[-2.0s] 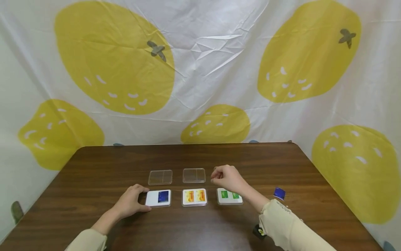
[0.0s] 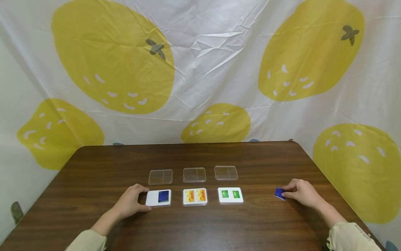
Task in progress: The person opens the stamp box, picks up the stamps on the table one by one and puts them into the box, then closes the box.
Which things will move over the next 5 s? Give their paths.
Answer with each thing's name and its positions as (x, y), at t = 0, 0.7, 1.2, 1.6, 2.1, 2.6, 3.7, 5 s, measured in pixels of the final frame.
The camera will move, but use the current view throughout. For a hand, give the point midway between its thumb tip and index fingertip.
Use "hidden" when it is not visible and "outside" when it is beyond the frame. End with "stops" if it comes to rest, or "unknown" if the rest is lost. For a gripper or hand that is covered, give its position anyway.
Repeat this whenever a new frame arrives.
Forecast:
dark blue stamp: (280, 193) (282, 194) (282, 194) (277, 192) (256, 185) (228, 180) (159, 191) (153, 197)
right hand: (279, 188) (281, 189) (282, 186) (278, 183) (258, 177) (232, 172) (167, 183) (160, 187)

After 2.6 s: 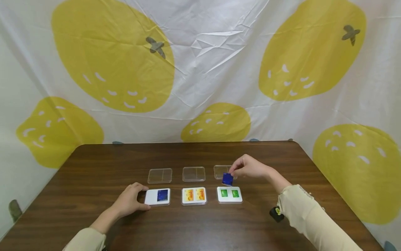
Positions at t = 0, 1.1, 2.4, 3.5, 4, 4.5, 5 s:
dark blue stamp: (227, 179) (158, 190) (152, 196) stops
right hand: (231, 172) (166, 182) (160, 186) (160, 182) (169, 172) (171, 173) (173, 175)

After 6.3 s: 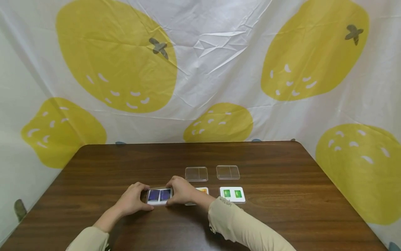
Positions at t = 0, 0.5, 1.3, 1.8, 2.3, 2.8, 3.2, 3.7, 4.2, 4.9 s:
clear plastic lid: (196, 174) (196, 174) (196, 174) (196, 175) (198, 176) (198, 184) (198, 195) (198, 196) (198, 196) (192, 194)
left hand: (157, 194) (157, 194) (174, 187) (188, 192) (189, 194) (189, 194) (189, 194) (190, 194) (190, 194) (203, 189)
right hand: (171, 192) (171, 193) (197, 170) (205, 171) (207, 173) (208, 181) (208, 190) (207, 192) (207, 192) (233, 168)

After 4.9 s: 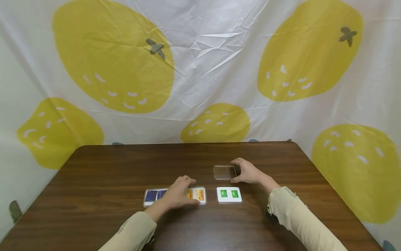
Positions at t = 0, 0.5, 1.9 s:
clear plastic lid: (225, 172) (225, 173) (230, 195)
left hand: (201, 189) (217, 190) (219, 192)
right hand: (231, 168) (231, 169) (236, 191)

